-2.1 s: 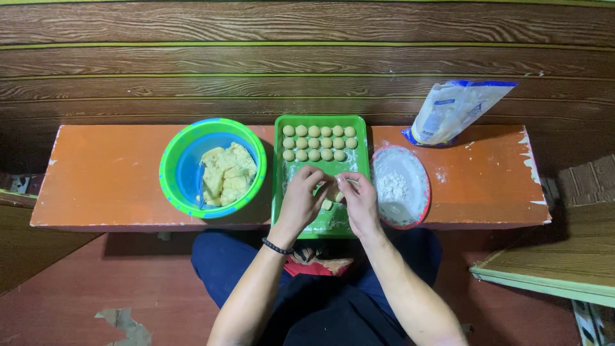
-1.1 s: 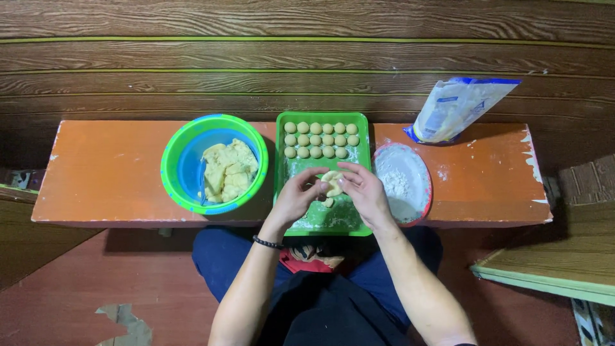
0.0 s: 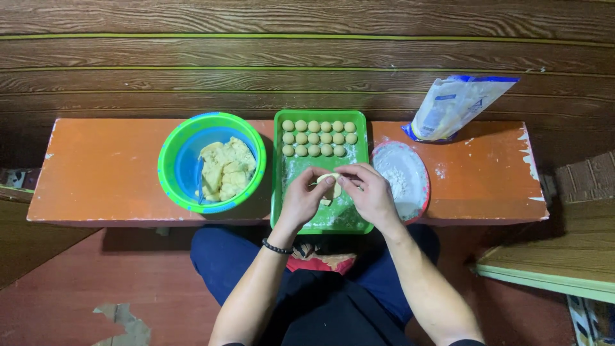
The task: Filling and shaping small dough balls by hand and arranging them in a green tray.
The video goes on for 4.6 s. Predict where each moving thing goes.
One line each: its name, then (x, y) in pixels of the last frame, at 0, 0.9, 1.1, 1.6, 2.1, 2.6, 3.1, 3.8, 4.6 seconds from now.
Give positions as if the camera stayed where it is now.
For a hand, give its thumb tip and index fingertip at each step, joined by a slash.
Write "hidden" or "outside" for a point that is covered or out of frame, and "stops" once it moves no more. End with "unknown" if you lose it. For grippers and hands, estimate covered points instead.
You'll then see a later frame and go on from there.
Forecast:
pale yellow dough piece: (330, 185) (329, 183) (331, 184) (337, 172) (333, 180) (336, 183) (332, 185) (332, 183) (334, 188)
left hand: (333, 177)/(331, 172) (331, 179)/(326, 172) (333, 177)/(327, 172) (331, 174)/(335, 169) (337, 175)/(340, 185) (338, 184)/(338, 183) (335, 185)/(333, 186) (329, 184)/(330, 178) (336, 188)/(334, 184)
right hand: (339, 179)/(338, 168) (339, 178)/(338, 171) (342, 175)/(340, 167) (349, 168)/(352, 155) (341, 178)/(338, 162) (341, 176)/(339, 162) (340, 180)/(338, 166) (333, 185)/(335, 164) (341, 181)/(341, 164)

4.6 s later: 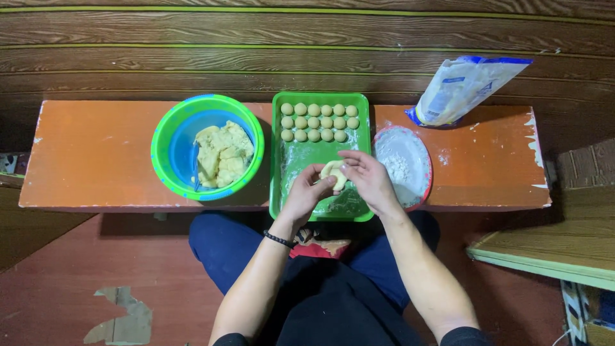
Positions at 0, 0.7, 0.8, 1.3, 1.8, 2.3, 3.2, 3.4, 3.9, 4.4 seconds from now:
pale yellow dough piece: (333, 175) (323, 169) (323, 166) (331, 158) (332, 168) (332, 166) (329, 172) (325, 167) (329, 166) (331, 164)
left hand: (336, 175)/(334, 170) (313, 170)/(318, 164) (316, 171)/(318, 162) (327, 166)/(324, 147) (329, 162)/(329, 150) (326, 162)/(326, 151) (329, 165)/(327, 157) (314, 156)/(320, 156) (318, 157)/(325, 155) (323, 163)/(323, 155)
right hand: (341, 167)/(341, 150) (335, 163)/(333, 152) (337, 159)/(337, 148) (345, 154)/(344, 142) (336, 161)/(335, 148) (337, 155)/(336, 142) (336, 161)/(331, 150) (334, 168)/(333, 150) (343, 160)/(339, 147) (341, 162)/(342, 148)

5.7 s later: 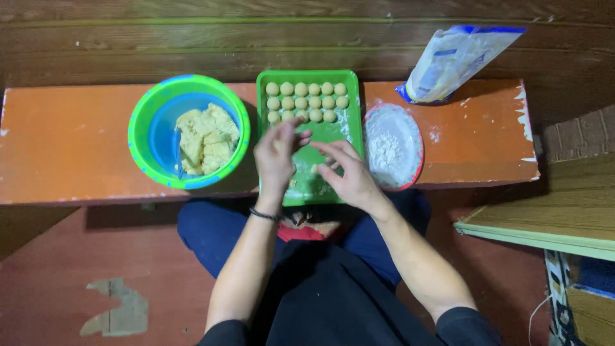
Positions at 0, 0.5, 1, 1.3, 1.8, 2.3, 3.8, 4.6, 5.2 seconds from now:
pale yellow dough piece: (286, 144) (283, 152) (280, 159) (291, 161) (304, 161) (294, 159) (332, 157) (328, 154) (326, 146)
small pale yellow filling cube: (315, 169) (318, 174) (314, 150) (322, 154) (310, 160) (316, 162) hidden hidden hidden
left hand: (295, 129)/(299, 126) (253, 132)/(270, 162) (278, 145)/(281, 129) (276, 136)/(296, 148) (298, 144)/(308, 138) (306, 158)/(304, 135) (335, 157)/(333, 165) (332, 161)/(327, 162) (330, 146)/(335, 149)
right hand: (321, 167)/(314, 148) (318, 178)/(316, 171) (317, 157)/(317, 144) (328, 155)/(327, 146) (311, 161)/(311, 149) (313, 164)/(312, 155) (334, 150)/(330, 150) (340, 156)/(337, 145) (337, 160)/(332, 148)

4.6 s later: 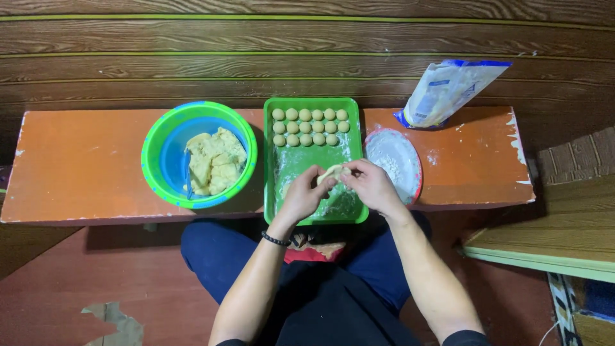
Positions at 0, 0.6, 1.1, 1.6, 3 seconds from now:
pale yellow dough piece: (332, 174) (331, 167) (339, 168) (333, 172) (347, 174)
left hand: (336, 181)/(331, 182) (335, 166)/(339, 169) (334, 172)/(338, 168) (334, 174)/(332, 167) (345, 183)/(345, 164)
right hand: (343, 176)/(341, 165) (341, 180)/(336, 169) (342, 173)/(344, 166) (340, 180)/(339, 162) (360, 173)/(360, 163)

